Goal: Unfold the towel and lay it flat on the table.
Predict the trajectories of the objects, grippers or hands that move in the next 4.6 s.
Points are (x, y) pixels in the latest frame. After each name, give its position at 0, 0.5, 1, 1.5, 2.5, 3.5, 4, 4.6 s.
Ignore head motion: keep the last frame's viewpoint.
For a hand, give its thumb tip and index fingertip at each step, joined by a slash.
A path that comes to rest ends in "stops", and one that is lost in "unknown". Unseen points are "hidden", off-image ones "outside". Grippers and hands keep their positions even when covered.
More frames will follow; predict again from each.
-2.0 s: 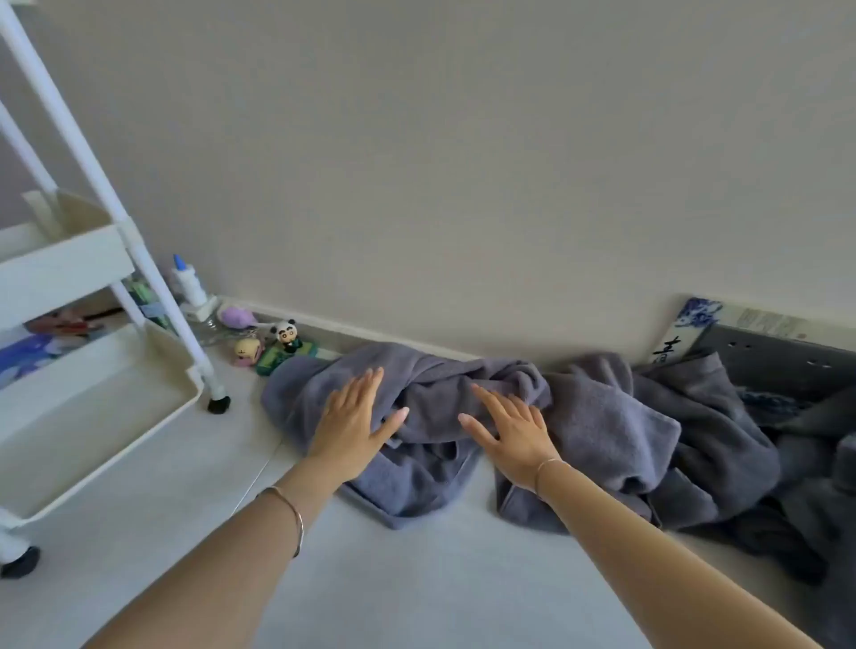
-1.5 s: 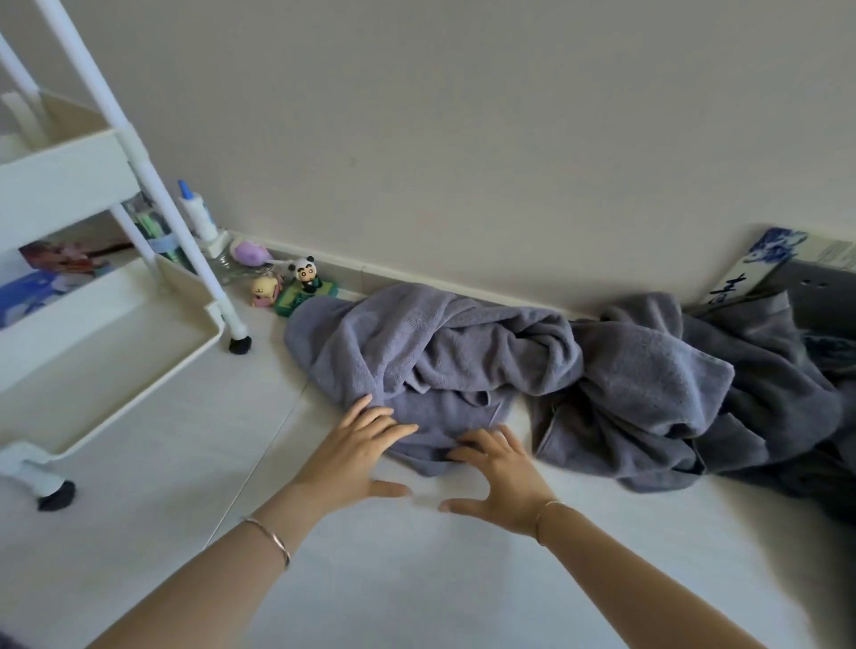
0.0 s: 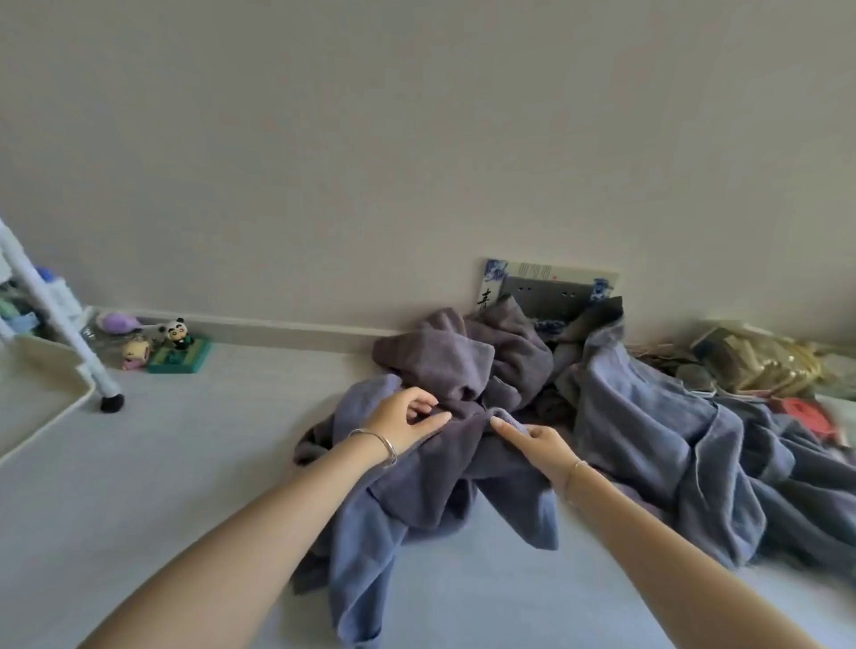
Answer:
blue-grey bath towel: (408, 488) (397, 482) (389, 490) (388, 491) (478, 253) (460, 525) (545, 533) (654, 499)
left hand: (446, 419)/(438, 412) (412, 488)/(400, 481) (399, 573)/(384, 498) (399, 500)/(388, 499) outside/(443, 60) (490, 396)/(482, 415) (607, 374)/(594, 399) (642, 359)/(637, 375)
right hand: (488, 423)/(498, 452) (415, 530)/(402, 498) (430, 488)/(444, 490) (406, 535)/(402, 476) outside (538, 411)/(521, 441) (649, 489)/(639, 516) (794, 412)/(745, 415)

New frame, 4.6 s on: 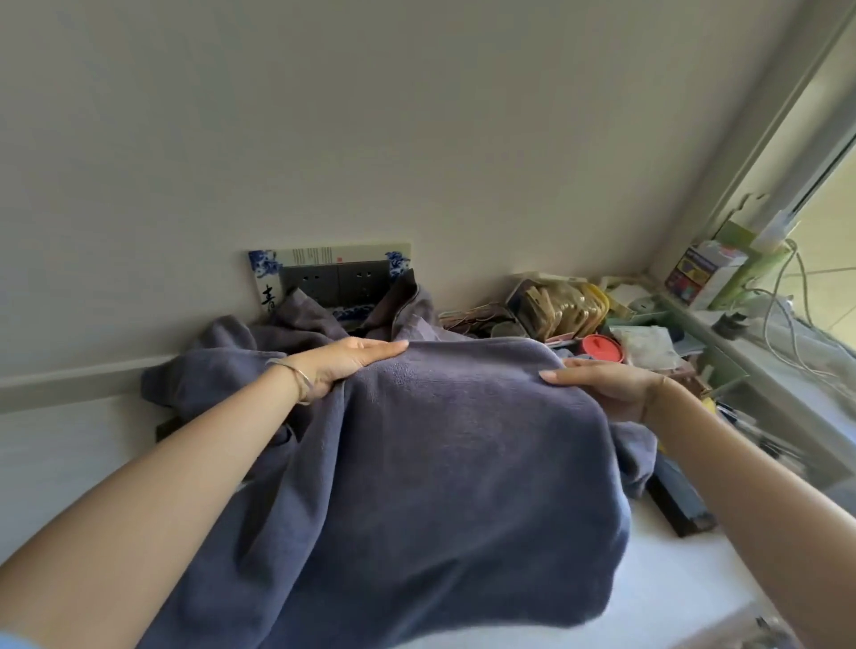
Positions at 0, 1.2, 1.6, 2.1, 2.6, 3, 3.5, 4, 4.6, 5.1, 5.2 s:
blue-grey bath towel: (428, 502) (452, 477) (430, 501) (359, 537) (303, 592) (305, 581) (246, 594) (264, 595) (264, 587) (148, 617) (95, 638)
left hand: (407, 345)/(412, 362) (447, 350)/(434, 351) (402, 393)/(385, 373) (218, 559)/(233, 503) outside/(76, 586) outside/(37, 603) outside outside outside outside outside
right hand: (533, 379)/(510, 384) (514, 341)/(523, 332) (480, 350)/(485, 338) (275, 521)/(284, 492) outside outside (104, 506)/(137, 527) outside outside (32, 506)/outside outside

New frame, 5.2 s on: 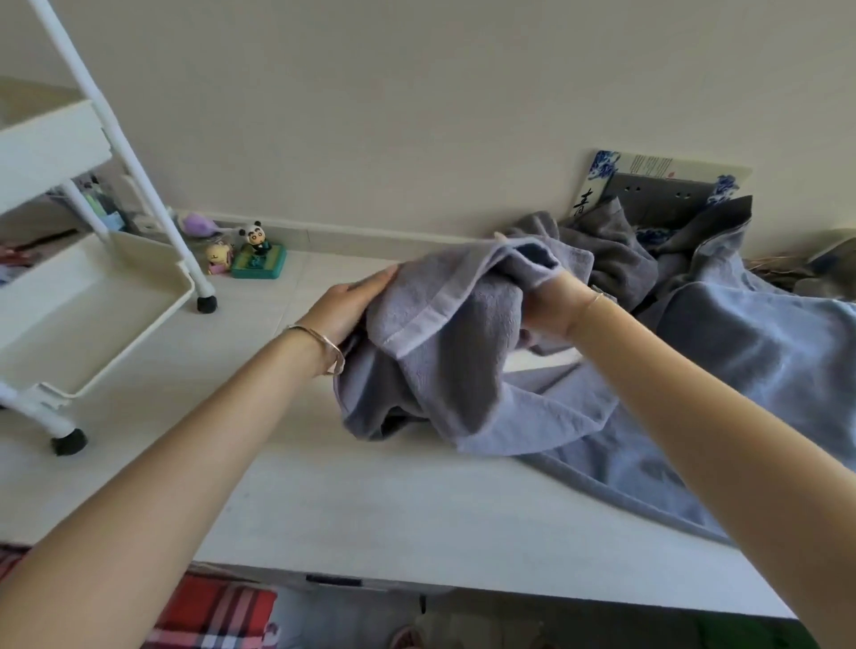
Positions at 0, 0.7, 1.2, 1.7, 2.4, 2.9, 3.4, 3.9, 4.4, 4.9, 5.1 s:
blue-grey bath towel: (588, 395) (577, 405) (547, 429) (541, 426) (482, 396) (441, 391) (381, 396) (384, 397) (401, 391) (482, 411) (494, 416)
left hand: (398, 269)/(413, 290) (415, 394)/(397, 350) (372, 412)/(336, 376) (366, 364)/(353, 377) (337, 359)/(302, 330) (237, 355)/(227, 364) (222, 377)/(195, 353) (246, 370)/(232, 369) (273, 362)/(247, 340) (450, 432)/(451, 409) (446, 418)/(446, 393)
right hand: (508, 235)/(473, 248) (459, 400)/(469, 385) (461, 358)/(466, 351) (465, 379)/(472, 380) (357, 353)/(354, 337) (329, 361)/(320, 357) (298, 316)/(289, 292) (290, 317)/(299, 315) (322, 346)/(317, 326) (517, 468)/(506, 432) (540, 513)/(528, 474)

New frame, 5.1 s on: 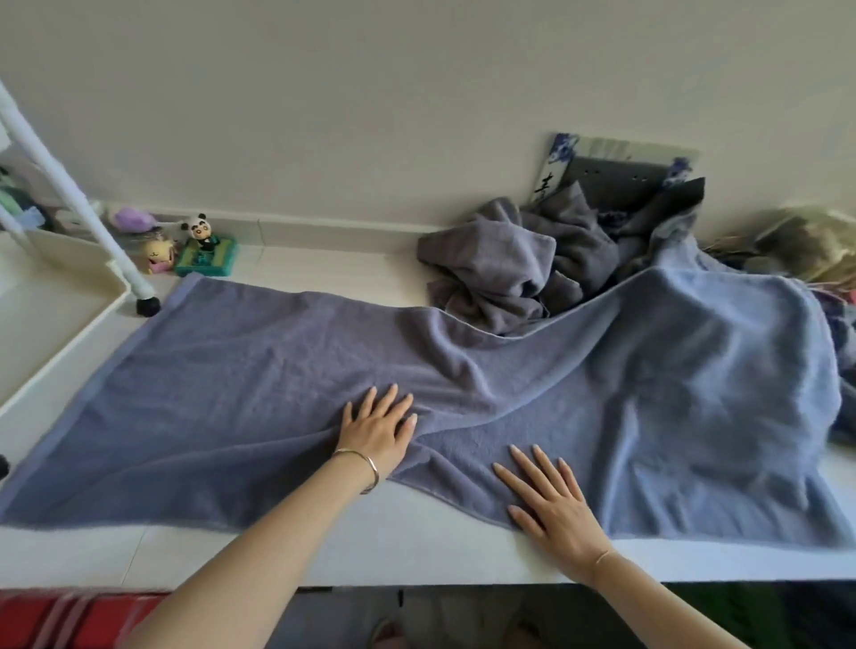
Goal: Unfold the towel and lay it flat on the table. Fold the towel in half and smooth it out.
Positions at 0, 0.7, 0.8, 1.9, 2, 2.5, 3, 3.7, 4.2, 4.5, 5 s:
blue-grey bath towel: (461, 408) (475, 417) (475, 417) (585, 426) (588, 429) (620, 408) (626, 409) (643, 412) (498, 420) (377, 426) (368, 430)
left hand: (413, 414)/(412, 388) (583, 409)/(574, 366) (622, 405)/(607, 361) (741, 357)/(694, 321) (740, 335)/(693, 303) (712, 263)/(709, 265) (788, 317)/(766, 289) (816, 372)/(758, 328) (535, 375)/(519, 350) (367, 404)/(359, 377) (331, 421)/(322, 398)
right hand: (510, 503)/(497, 464) (669, 434)/(689, 393) (727, 423)/(756, 392) outside outside outside outside outside (704, 269)/(690, 249) (476, 295)/(453, 288) (446, 360)/(441, 344)

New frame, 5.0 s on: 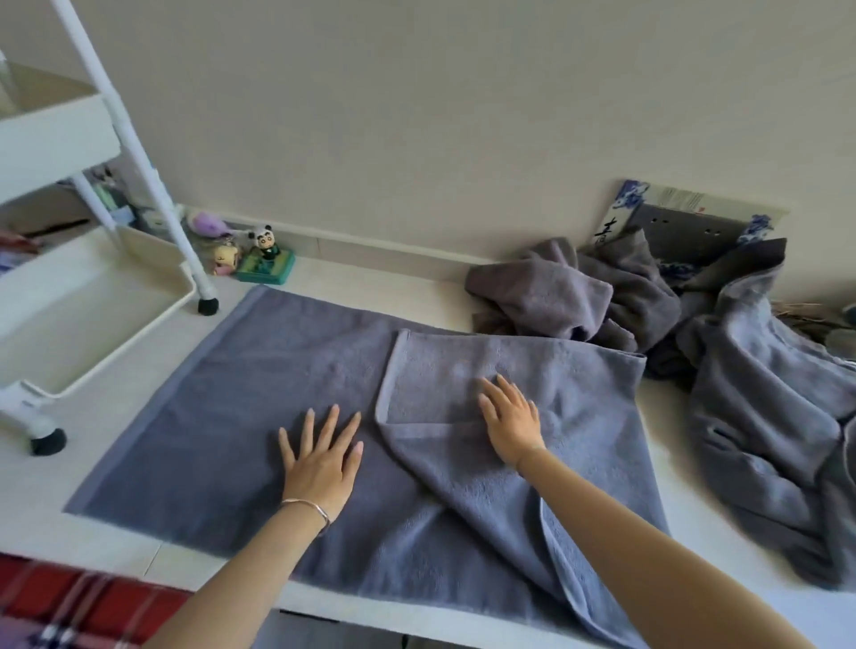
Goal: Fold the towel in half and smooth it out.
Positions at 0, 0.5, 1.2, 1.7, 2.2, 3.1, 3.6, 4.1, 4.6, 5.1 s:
blue-grey bath towel: (395, 455) (390, 480) (388, 487) (407, 472) (428, 453) (320, 430) (307, 426) (311, 428) (326, 449) (327, 460)
left hand: (361, 444)/(355, 417) (371, 471)/(359, 451) (297, 431)/(342, 461) (387, 461)/(361, 481) (391, 400)/(398, 390) (143, 453)/(122, 469) (130, 447)/(104, 472) (136, 443)/(111, 464) (230, 454)/(250, 412) (288, 466)/(305, 416)
right hand: (484, 397)/(480, 379) (494, 452)/(501, 431) (418, 401)/(412, 420) (454, 367)/(464, 343) (466, 252)/(474, 269) (293, 327)/(306, 330) (302, 309)/(307, 305) (293, 297)/(303, 303) (262, 407)/(283, 383) (376, 501)/(395, 474)

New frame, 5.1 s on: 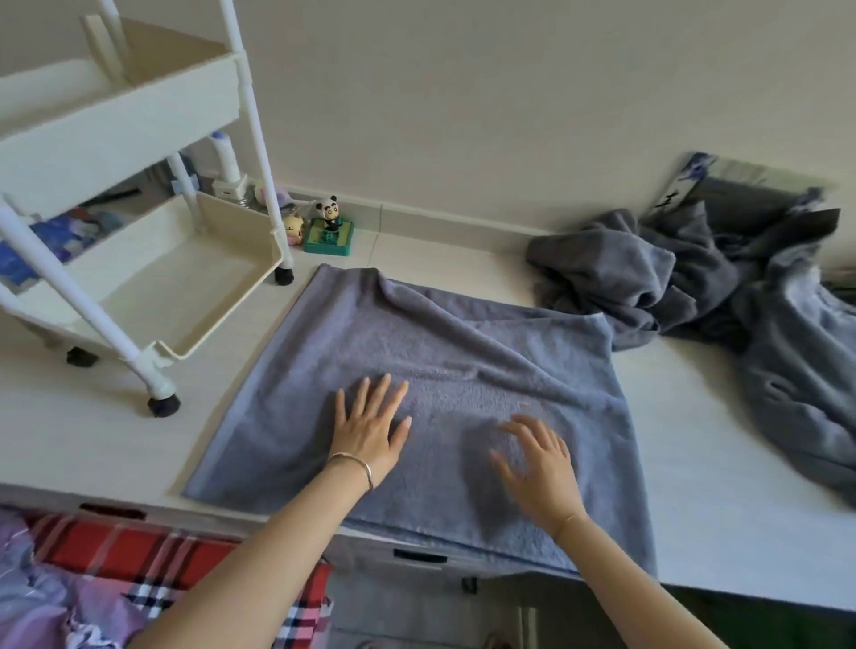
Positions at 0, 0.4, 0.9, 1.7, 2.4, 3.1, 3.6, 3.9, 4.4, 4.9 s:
blue-grey bath towel: (435, 415) (439, 415) (441, 417) (432, 428) (442, 415) (452, 413) (444, 413) (439, 424) (437, 436) (437, 436)
left hand: (408, 419)/(402, 377) (413, 440)/(406, 391) (409, 438)/(409, 394) (414, 409)/(396, 414) (468, 330)/(453, 332) (485, 315)/(464, 312) (466, 334)/(452, 319) (446, 345)/(441, 317) (465, 412)/(454, 384) (510, 459)/(500, 415)
right hand: (492, 448)/(495, 428) (421, 540)/(428, 518) (432, 523)/(434, 526) (484, 449)/(482, 424) (568, 343)/(594, 346) (589, 339)/(596, 329) (481, 353)/(475, 335) (553, 382)/(558, 356) (477, 414)/(483, 386) (563, 453)/(570, 418)

